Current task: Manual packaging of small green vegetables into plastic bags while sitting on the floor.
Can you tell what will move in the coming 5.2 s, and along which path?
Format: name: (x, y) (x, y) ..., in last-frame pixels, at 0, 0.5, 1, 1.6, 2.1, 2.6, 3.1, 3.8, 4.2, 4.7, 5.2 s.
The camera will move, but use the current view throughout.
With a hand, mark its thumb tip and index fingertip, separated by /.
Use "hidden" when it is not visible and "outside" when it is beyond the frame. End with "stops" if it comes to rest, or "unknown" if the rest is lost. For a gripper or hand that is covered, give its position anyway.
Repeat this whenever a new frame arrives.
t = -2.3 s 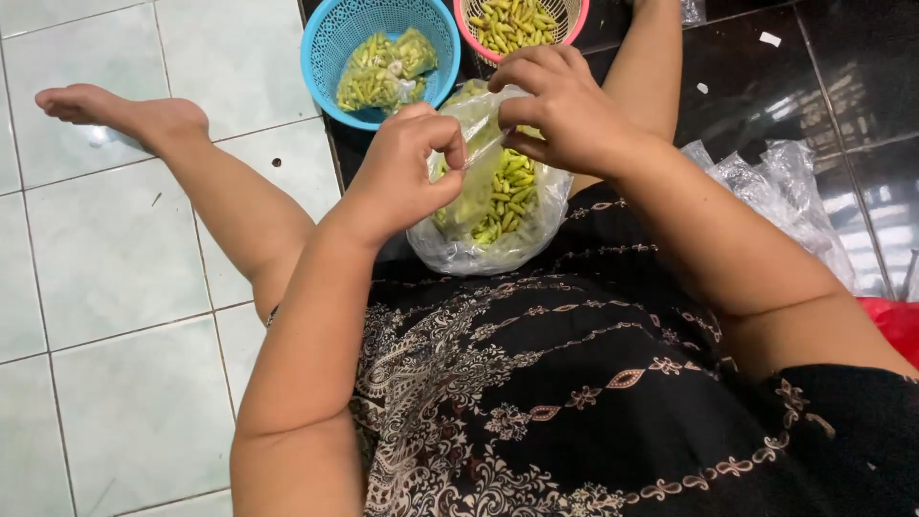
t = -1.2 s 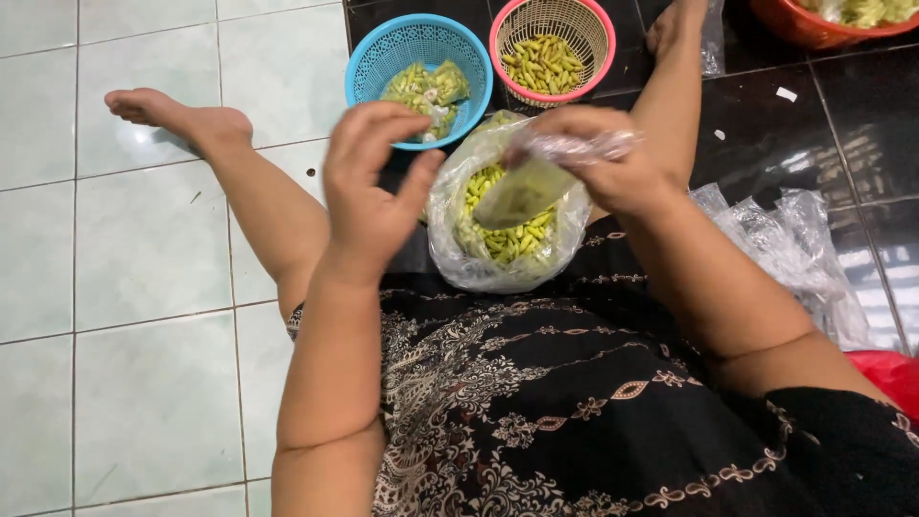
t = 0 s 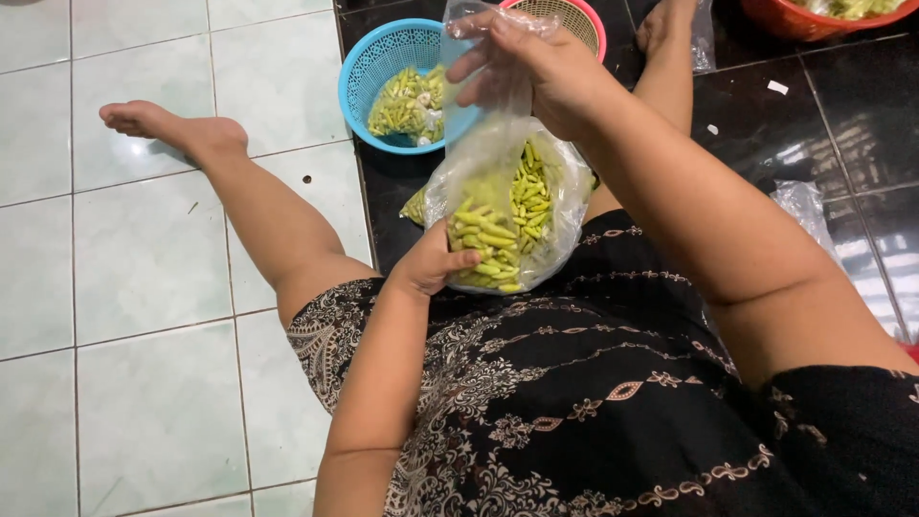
small clear bag of green chilies: (484, 208) (468, 223) (460, 242) (450, 259) (420, 261) (406, 255) (433, 264) (446, 280) (445, 285) (445, 289) (448, 274)
left hand: (480, 260)/(490, 211) (468, 265)/(474, 226) (453, 272)/(461, 245) (445, 274)/(454, 249) (424, 278)/(416, 270) (403, 275)/(404, 254) (416, 284)/(432, 257) (431, 290)/(442, 270) (437, 294)/(445, 266) (445, 303)/(447, 276) (440, 288)/(441, 257)
right hand: (499, 28)/(458, 29) (531, 84)/(539, 75) (560, 173)/(527, 122) (549, 167)/(547, 180) (531, 180)/(526, 186) (517, 197)/(507, 214) (518, 243)/(479, 222) (496, 287)/(466, 250) (495, 291)/(469, 257) (494, 290)/(477, 266) (497, 301)/(470, 276)

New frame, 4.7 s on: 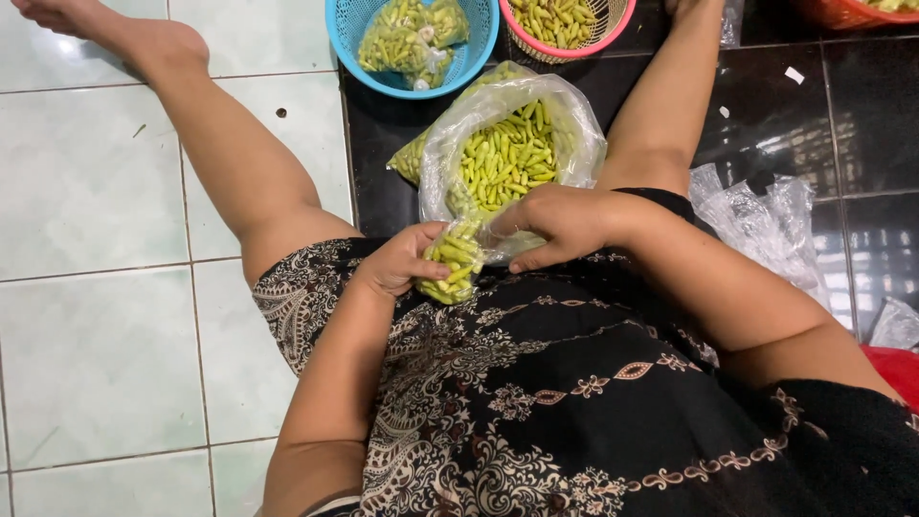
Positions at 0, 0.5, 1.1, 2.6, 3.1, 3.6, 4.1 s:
small clear bag of green chilies: (455, 261) (458, 246) (467, 238) (478, 229) (478, 224) (477, 223) (451, 204)
left hand: (451, 276)/(455, 246) (444, 258)/(447, 223) (455, 252)/(452, 212) (459, 254)/(462, 207) (458, 247)/(460, 194) (461, 246)/(468, 190) (427, 238)/(424, 174)
right hand: (513, 270)/(494, 241) (515, 283)/(487, 252) (518, 271)/(498, 247) (545, 240)/(526, 212) (547, 239)/(546, 210) (531, 226)/(540, 207) (678, 87)/(609, 73)

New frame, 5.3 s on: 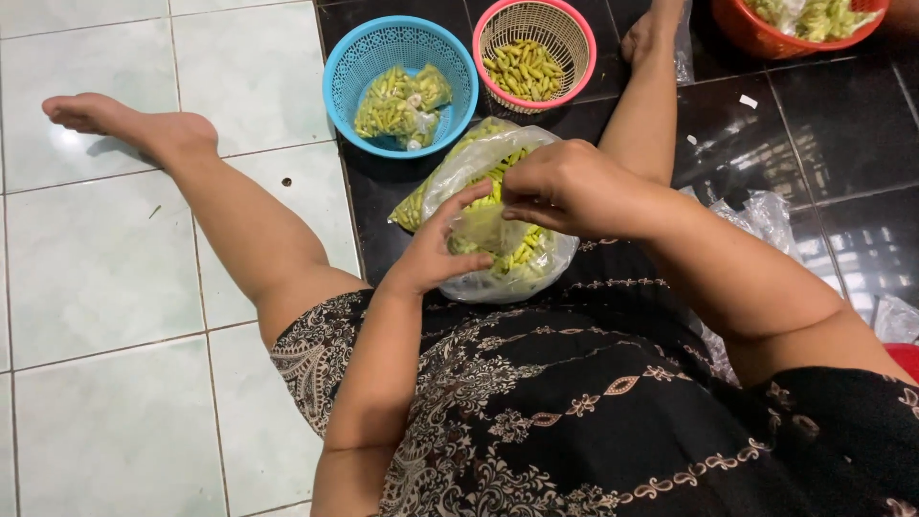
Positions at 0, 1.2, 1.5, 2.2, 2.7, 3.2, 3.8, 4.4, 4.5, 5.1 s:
small clear bag of green chilies: (478, 233) (472, 207) (479, 229) (506, 160) (505, 155) (432, 65) (505, 154) (510, 217) (513, 221) (507, 214)
left hand: (500, 266)/(490, 189) (519, 247)/(507, 196) (515, 222)/(511, 195) (511, 197)/(505, 192) (585, 120)/(572, 113) (451, 24)/(443, 25) (529, 102)/(519, 93) (583, 214)/(563, 204) (575, 211)/(560, 209) (543, 230)/(530, 215)
right hand: (506, 208)/(518, 206) (482, 205)/(465, 208) (508, 205)/(488, 175) (587, 159)/(596, 149) (584, 7)/(593, 9) (439, 80)/(427, 104) (563, 87)/(561, 87) (573, 209)/(563, 126) (567, 216)/(561, 137) (545, 235)/(548, 199)

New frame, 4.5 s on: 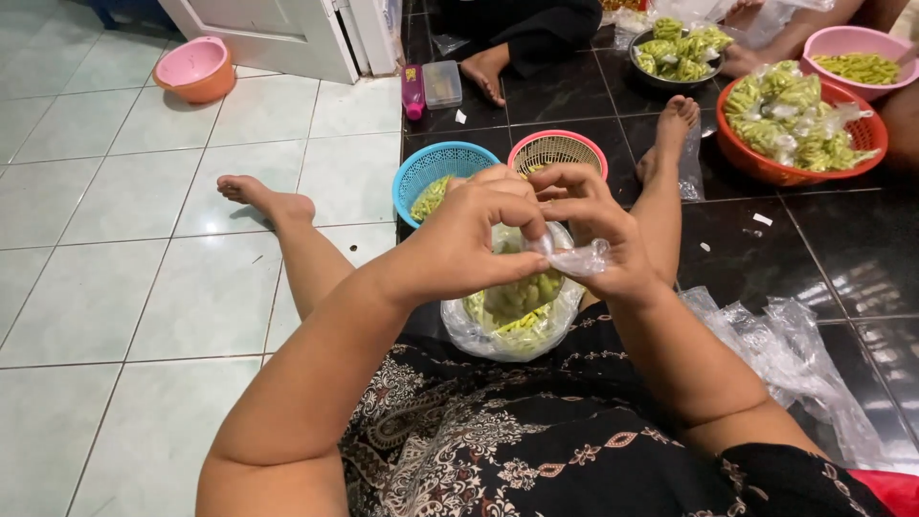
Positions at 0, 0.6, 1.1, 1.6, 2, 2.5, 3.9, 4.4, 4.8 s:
small clear bag of green chilies: (520, 284) (516, 279) (511, 262) (502, 246) (509, 273) (505, 282) (445, 169) stops
large open plastic bag of green chilies: (513, 313) (513, 313) (513, 313) (513, 313) (513, 313) (513, 313) (515, 294) (519, 278) (519, 251)
left hand: (545, 258)/(533, 254) (527, 274)/(516, 261) (506, 250)/(504, 253) (506, 251)/(506, 251) (494, 272)/(505, 270) (505, 284)/(499, 269) (469, 306)/(436, 315) (479, 257)/(473, 274) (452, 235)/(466, 252)
right hand: (543, 264)/(538, 210) (527, 277)/(533, 254) (523, 264)/(527, 256) (500, 263)/(521, 262) (501, 272)/(512, 286) (502, 273)/(505, 278) (552, 230)/(586, 210) (534, 257)/(562, 248) (580, 218)/(584, 212)

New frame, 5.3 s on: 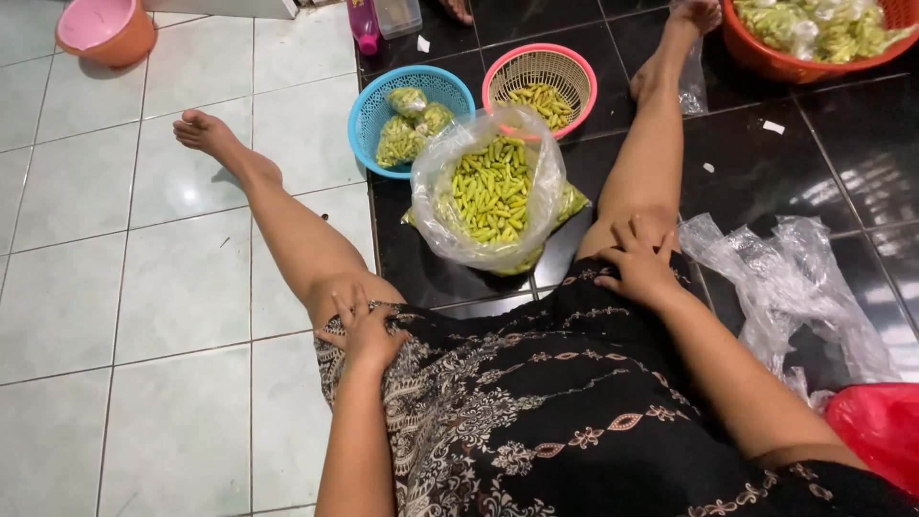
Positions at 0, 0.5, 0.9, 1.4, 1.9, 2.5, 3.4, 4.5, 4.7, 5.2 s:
large open plastic bag of green chilies: (491, 191) (491, 191) (491, 191) (491, 191) (491, 191) (491, 191) (491, 191) (518, 240) (516, 238) (506, 231)
small empty clear plastic bag: hidden hidden hidden hidden hidden hidden hidden (635, 169) (617, 164) (533, 267)
left hand: (407, 334)/(395, 315) (363, 292)/(345, 288) (326, 281)/(322, 286) (373, 307)/(374, 275) (390, 474)/(415, 370) (309, 289)/(303, 290) (468, 313)/(460, 318) (431, 253)/(432, 267) (442, 252)/(437, 257) (499, 300)/(468, 259)
right hand: (598, 282)/(599, 257) (606, 278)/(610, 258) (611, 278)/(619, 261) (584, 285)/(592, 265) (555, 319)/(558, 305) (581, 295)/(586, 282) (711, 300)/(733, 280) (620, 224)/(630, 210) (604, 217)/(627, 196) (541, 253)/(524, 220)

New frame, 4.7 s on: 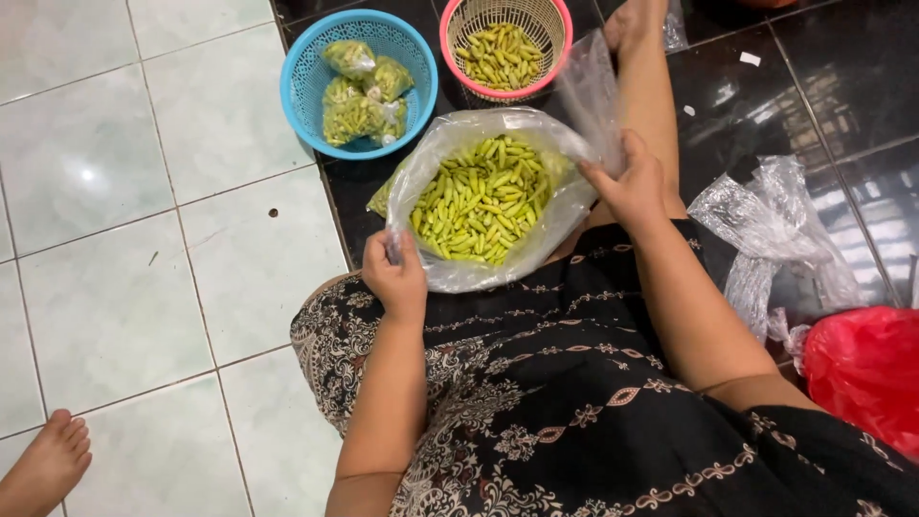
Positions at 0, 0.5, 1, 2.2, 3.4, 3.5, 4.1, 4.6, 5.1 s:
small empty clear plastic bag: (592, 103) (515, 246) (478, 266) (479, 246) (461, 243) (458, 242) (436, 244) (441, 241) (445, 249)
left hand: (404, 230)/(399, 237) (480, 287)/(437, 243) (458, 288)/(455, 297) (507, 316)/(488, 313) (463, 270)/(457, 277) (458, 272)/(458, 282) (424, 268)/(424, 248) (430, 269)/(429, 249) (434, 267)/(424, 247)
right hand: (580, 167)/(604, 140) (523, 230)/(498, 190) (515, 310)/(510, 210) (513, 278)/(515, 267) (493, 291)/(474, 261) (489, 283)/(478, 273) (483, 261)/(465, 187) (487, 260)/(480, 226) (491, 225)/(491, 200)

